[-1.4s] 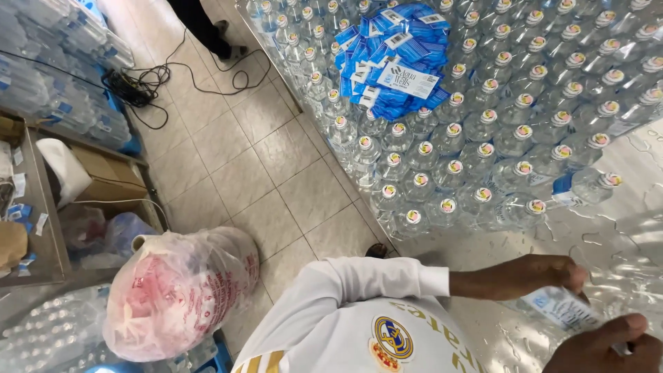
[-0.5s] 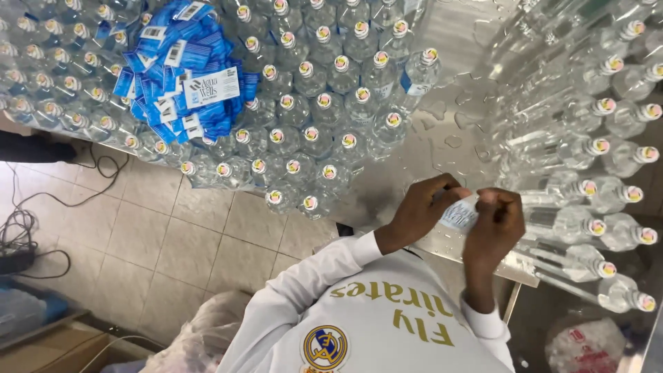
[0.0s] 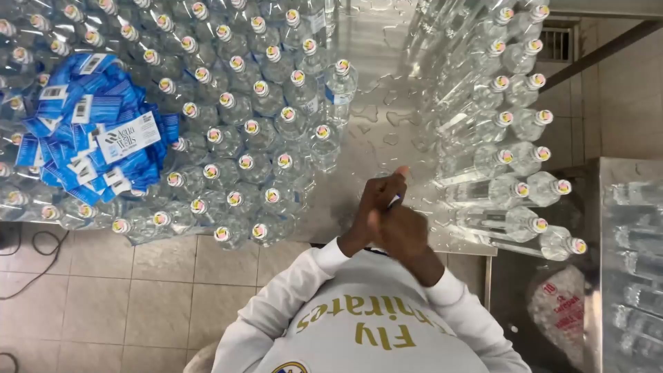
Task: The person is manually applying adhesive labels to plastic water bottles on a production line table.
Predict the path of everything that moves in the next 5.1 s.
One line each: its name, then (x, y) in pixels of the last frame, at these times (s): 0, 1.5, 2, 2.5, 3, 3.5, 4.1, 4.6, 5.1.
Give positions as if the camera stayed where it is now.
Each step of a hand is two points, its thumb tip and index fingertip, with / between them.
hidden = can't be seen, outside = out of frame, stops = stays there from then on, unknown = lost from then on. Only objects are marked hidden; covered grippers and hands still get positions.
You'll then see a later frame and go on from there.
blue and white sleeve label: (394, 201) (399, 199) (404, 213) (400, 180) (392, 183) (392, 187) (391, 186) (392, 188) (393, 191)
left hand: (403, 174)/(398, 201) (395, 198)/(387, 178) (384, 192)/(387, 180) (374, 167)/(381, 158) (390, 175)/(394, 167) (387, 179)/(390, 165) (379, 182)/(385, 163) (382, 182)/(393, 159) (383, 175)/(390, 163)
right hand: (386, 198)/(402, 215) (403, 207)/(413, 204) (415, 231)/(424, 228) (403, 202)/(407, 200) (395, 209)/(391, 200) (418, 190)/(418, 175) (413, 185)/(409, 170) (409, 185)/(402, 166) (408, 184)/(405, 166)

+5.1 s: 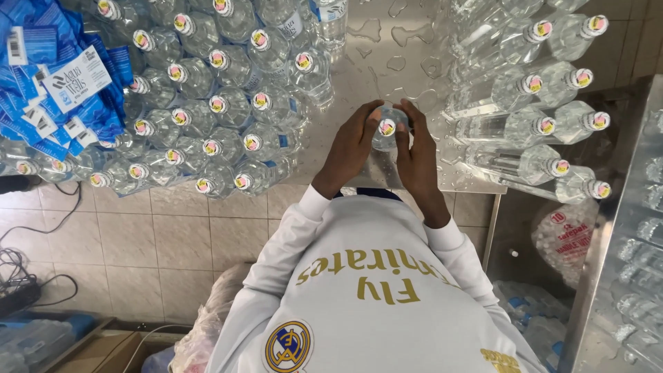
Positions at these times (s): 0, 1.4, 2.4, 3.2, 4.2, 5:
clear capped water bottle: (385, 131) (388, 124) (390, 124) (387, 125) (378, 127) (378, 110)
left hand: (373, 116)/(383, 99) (364, 125)/(371, 103) (361, 125)/(368, 102) (358, 125)/(368, 110) (358, 129)/(358, 128) (345, 122)/(347, 115)
right hand: (402, 125)/(401, 102) (393, 143)/(408, 111) (376, 155)/(408, 112) (373, 149)/(411, 107) (367, 150)/(418, 103) (366, 126)/(389, 106)

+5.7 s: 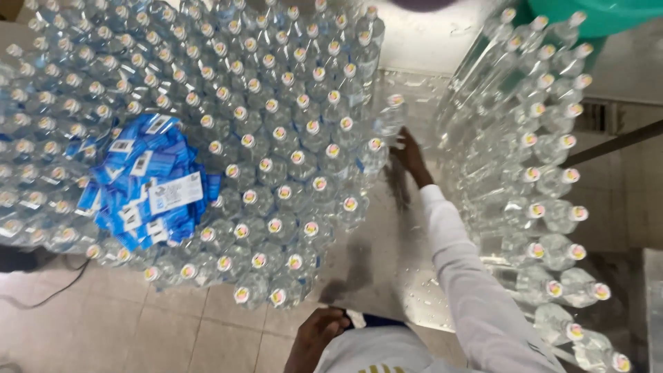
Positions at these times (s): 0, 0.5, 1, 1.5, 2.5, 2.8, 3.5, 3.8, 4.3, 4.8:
blue and white sleeve label: (387, 128) (377, 147) (367, 165) stops
clear capped water bottle: (391, 117) (371, 159) stops
blue and white sleeve label: (176, 193) (176, 193) (182, 192) (214, 189) (399, 272) (405, 264) (408, 276) (409, 281) (412, 286) (416, 282)
clear capped water bottle: hidden (492, 61) (447, 139) (407, 228) (432, 234) stops
left hand: (335, 323)/(340, 316) (270, 334)/(276, 327) (187, 217)/(172, 200) (190, 208)/(187, 200) (369, 242)/(400, 258) (372, 249)/(403, 258) (415, 271)/(402, 287) (407, 255)/(413, 288) (424, 282)/(418, 276) (421, 284)/(416, 257)
right hand: (388, 147)/(403, 124) (503, 55)/(506, 53) (451, 133)/(465, 123) (416, 227)/(427, 209) (418, 259)/(430, 266) (425, 252)/(437, 261) (394, 287)/(403, 302) (432, 264)/(436, 285) (414, 297)/(425, 274) (429, 283)/(432, 275)

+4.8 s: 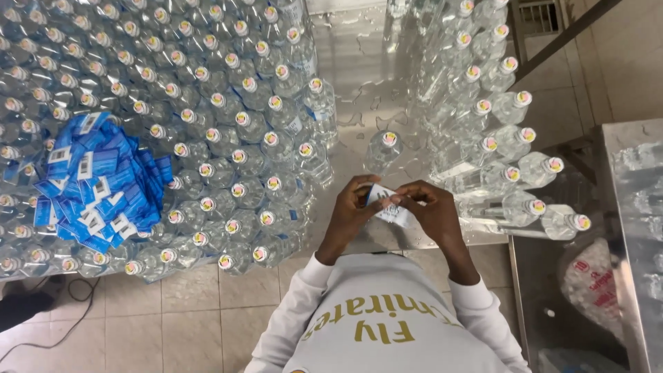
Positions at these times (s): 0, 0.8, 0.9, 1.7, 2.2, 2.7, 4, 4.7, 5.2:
blue and white sleeve label: (387, 205) (378, 215) (383, 215) (390, 193) (386, 188) (395, 131) (391, 141) (390, 139) (389, 152)
left hand: (386, 201)/(378, 179) (365, 174)/(373, 189) (381, 175)/(386, 188) (379, 196)/(376, 182) (369, 180)/(369, 162) (399, 141)/(386, 112) (379, 129)/(383, 123) (379, 127)/(377, 121) (374, 133)/(377, 124)
right hand: (395, 200)/(397, 191) (398, 214)/(398, 214) (402, 210)/(405, 209) (403, 187)/(407, 184) (399, 197)/(401, 192) (393, 159)/(397, 158) (405, 135)/(404, 120) stops

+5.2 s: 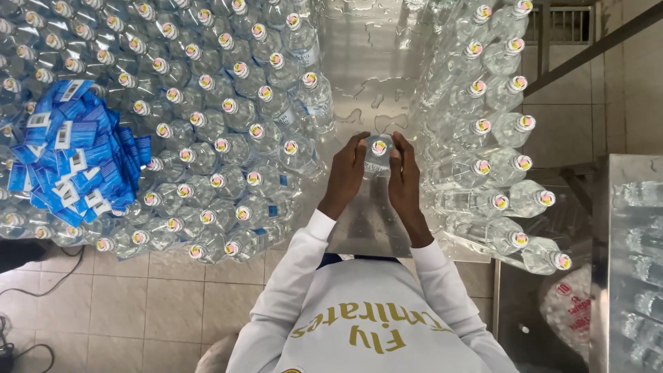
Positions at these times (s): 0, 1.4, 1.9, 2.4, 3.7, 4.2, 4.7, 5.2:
clear capped water bottle: (378, 155) (376, 155) (378, 156) (361, 149) (313, 122) stops
blue and white sleeve label: hidden hidden hidden hidden (39, 145) (65, 173) (87, 196) (386, 240)
clear capped water bottle: (539, 255) (539, 255) (539, 255) (539, 255) (539, 255) (539, 255) (537, 247) (529, 272)
left hand: (362, 142)/(369, 132) (351, 154)/(358, 141) (359, 159)/(359, 155) (340, 184)/(338, 174) (62, 165)/(53, 146) unknown
right hand: (396, 152)/(398, 133) (373, 175)/(405, 143) (364, 180)/(401, 143) (348, 172)/(370, 147) (364, 194)/(357, 189) (407, 233)/(399, 229) (534, 250)/(580, 245) (515, 275)/(560, 271)

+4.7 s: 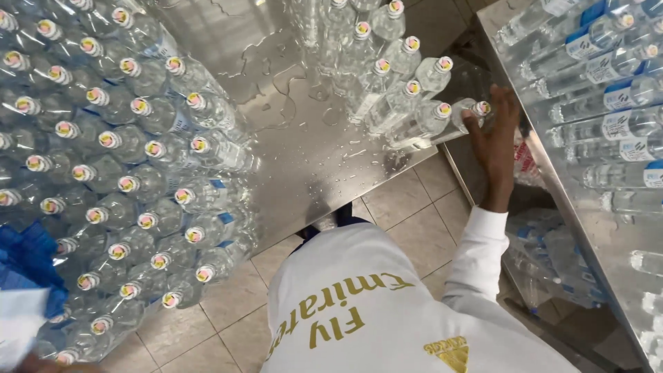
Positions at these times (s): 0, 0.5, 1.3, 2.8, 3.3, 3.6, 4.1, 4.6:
blue and white sleeve label: (21, 323) (344, 177) (289, 194) (322, 196) (303, 197) (307, 195) (348, 190) (331, 189)
clear capped water bottle: (466, 116) (470, 140) (312, 179) hidden hidden (295, 185) stops
left hand: (55, 363)/(52, 360) (327, 190)/(316, 186) (288, 214)/(276, 206) (303, 172)/(313, 206) (276, 181)/(298, 178) (292, 197)/(285, 184) (335, 211)/(322, 180) (317, 197)/(312, 182)
right hand: (463, 113)/(493, 88) (461, 144)/(490, 119) (310, 201)/(304, 167) (317, 160)/(331, 169) (309, 195)/(310, 174) (315, 194)/(317, 181) (353, 169)/(353, 167) (341, 177)/(345, 171)

